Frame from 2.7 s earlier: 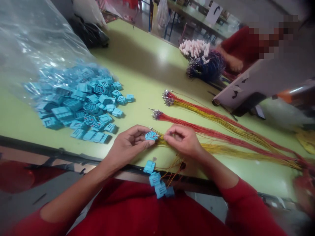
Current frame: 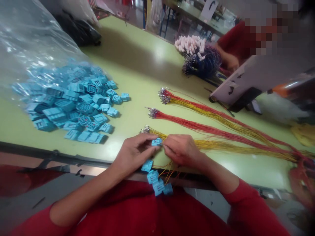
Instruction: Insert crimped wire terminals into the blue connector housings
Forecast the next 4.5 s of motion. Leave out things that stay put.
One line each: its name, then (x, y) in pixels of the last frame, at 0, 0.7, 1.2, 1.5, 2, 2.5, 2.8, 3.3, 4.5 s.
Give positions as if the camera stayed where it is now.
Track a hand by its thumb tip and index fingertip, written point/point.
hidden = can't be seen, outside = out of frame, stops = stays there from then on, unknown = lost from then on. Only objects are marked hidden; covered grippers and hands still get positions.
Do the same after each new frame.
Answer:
blue connector housing: (157, 142) (159, 161) (158, 165) stops
blue connector housing: (113, 112) (113, 112) (115, 113) (116, 113) (129, 121) (131, 126) (136, 130) (139, 131) (146, 133)
yellow crimped wire: (163, 144) (170, 157) (168, 159) stops
yellow crimped wire: hidden hidden hidden hidden (154, 132) (157, 129) (157, 127) (159, 125) (159, 132)
left hand: (158, 147)/(158, 139) (162, 163)/(162, 161) (114, 113)/(120, 110) (117, 114)/(118, 113) (130, 122)/(132, 116) (138, 134)/(131, 124) (141, 133)/(136, 127) (145, 133)/(141, 128) (152, 137)/(147, 131)
right hand: (164, 146)/(166, 151) (167, 112)/(167, 113) (169, 111)/(171, 115) (160, 127)/(162, 124) (155, 134)/(157, 135) (157, 130)/(160, 131) (159, 129)/(160, 130) (160, 128)/(160, 126) (161, 133)/(160, 137)

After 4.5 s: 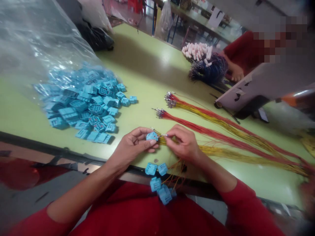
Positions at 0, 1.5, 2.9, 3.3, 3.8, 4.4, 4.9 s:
blue connector housing: (152, 136) (158, 138) (161, 163) (162, 169) stops
blue connector housing: (133, 100) (133, 100) (133, 100) (133, 100) (133, 98) (144, 129) (153, 137)
yellow crimped wire: (165, 136) (169, 139) (174, 165) hidden hidden hidden hidden
left hand: (158, 140)/(153, 134) (162, 142)/(158, 136) (165, 169)/(166, 160) (147, 146)/(155, 141) (134, 100)/(134, 101) (148, 134)/(146, 127) (157, 143)/(155, 132)
right hand: (167, 137)/(165, 141) (172, 140)/(171, 143) (173, 131)/(175, 134) (170, 117)/(172, 120) (162, 139)/(164, 136) (164, 134)/(165, 135) (166, 138)/(166, 141)

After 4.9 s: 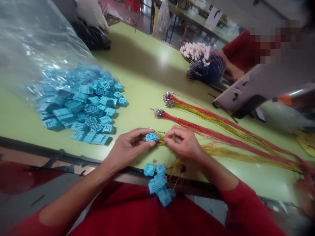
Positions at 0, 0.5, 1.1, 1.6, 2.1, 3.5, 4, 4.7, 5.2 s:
blue connector housing: (152, 137) (155, 140) (156, 139) (156, 140) (159, 146) (151, 152) stops
blue connector housing: hidden hidden hidden hidden hidden hidden (140, 126) (151, 138) (155, 140)
yellow crimped wire: (163, 137) (162, 140) (166, 142) (167, 141) (165, 147) (162, 151) (162, 151) hidden hidden
left hand: (155, 143)/(153, 133) (157, 143)/(160, 136) (160, 146)/(158, 136) (160, 147)/(158, 137) (162, 150)/(162, 142) (134, 123)/(131, 113) (142, 129)/(139, 122) (153, 143)/(153, 134) (158, 145)/(157, 137)
right hand: (165, 139)/(164, 141) (164, 142)/(163, 145) (169, 144)/(167, 148) (172, 144)/(171, 149) (169, 150)/(170, 156) (162, 141)/(164, 140) (164, 135)/(165, 136) (167, 139)/(165, 143) (164, 140)/(165, 143)

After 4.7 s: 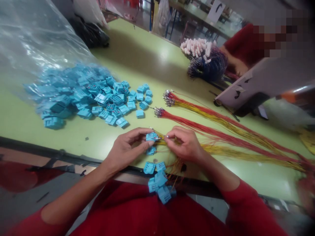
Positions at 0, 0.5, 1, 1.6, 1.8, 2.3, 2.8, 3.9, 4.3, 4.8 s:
blue connector housing: (152, 137) (156, 139) (155, 138) (156, 138) (156, 139) (158, 142) (164, 182) (164, 175) (165, 172) (165, 172)
blue connector housing: (140, 113) (140, 113) (140, 113) (140, 113) (140, 113) (140, 113) (140, 113) (140, 113) (140, 114) (150, 124)
yellow crimped wire: (164, 137) (163, 139) (165, 140) (168, 139) (167, 141) (166, 143) (176, 176) (176, 170) hidden hidden
yellow crimped wire: hidden hidden hidden hidden hidden hidden hidden (158, 137) (159, 134) (163, 132)
left hand: (153, 143)/(153, 133) (158, 145)/(157, 136) (159, 144)/(157, 135) (159, 144)/(156, 136) (159, 146)/(159, 137) (162, 147)/(159, 139) (166, 189)/(174, 185) (164, 187)/(170, 188) (138, 119)/(140, 110) (152, 123)/(154, 115)
right hand: (167, 139)/(166, 142) (164, 140)/(165, 142) (167, 146)/(165, 142) (172, 140)/(172, 144) (170, 140)/(170, 145) (166, 142)/(166, 147) (171, 120)/(171, 118) (160, 139)/(161, 137) (160, 134)/(162, 135) (163, 132)/(166, 134)

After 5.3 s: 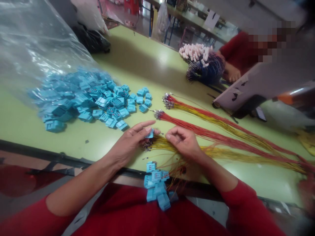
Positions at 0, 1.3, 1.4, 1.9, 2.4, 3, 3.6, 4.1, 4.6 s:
blue connector housing: (150, 134) (156, 135) (156, 135) (157, 137) (158, 137) (160, 138) (164, 144) (172, 188) (170, 187)
yellow crimped wire: (165, 135) (166, 139) (165, 139) (168, 140) (168, 141) (170, 142) (170, 145) (182, 180) hidden
left hand: (154, 127)/(155, 123) (160, 138)/(157, 130) (161, 140)/(158, 132) (162, 141)/(157, 135) (164, 140)/(159, 136) (166, 142)/(160, 137) (167, 149)/(165, 141) (169, 194)/(178, 191) (145, 110)/(143, 107)
right hand: (165, 137)/(167, 139) (170, 140)/(169, 144) (169, 140)/(168, 144) (168, 145)/(170, 135) (175, 144)/(168, 139) (173, 145)/(175, 153) (169, 150)/(173, 157) (171, 121)/(173, 121) (168, 116)/(171, 120)

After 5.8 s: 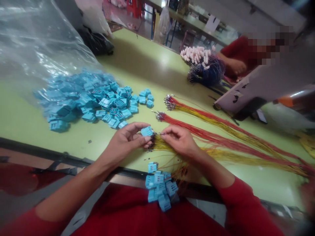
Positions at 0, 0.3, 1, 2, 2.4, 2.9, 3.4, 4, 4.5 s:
blue connector housing: (147, 132) (150, 135) (152, 138) (153, 137) (155, 139) (158, 141) (173, 195) (178, 205) (178, 205)
yellow crimped wire: (160, 134) (162, 136) (162, 140) (165, 138) (167, 140) (165, 143) (185, 186) (187, 188) (187, 188)
left hand: (153, 136)/(148, 127) (153, 137)/(150, 131) (156, 144)/(156, 135) (159, 140)/(156, 136) (161, 142)/(157, 137) (162, 146)/(162, 138) (178, 209)/(183, 195) (128, 129)/(132, 124) (130, 125)/(130, 118)
right hand: (161, 136)/(162, 137) (165, 138)/(166, 141) (165, 144)/(164, 145) (170, 138)/(168, 140) (172, 142)/(169, 146) (169, 145)/(168, 150) (171, 126)/(174, 126) (171, 121)/(172, 125) (166, 126)/(167, 124)

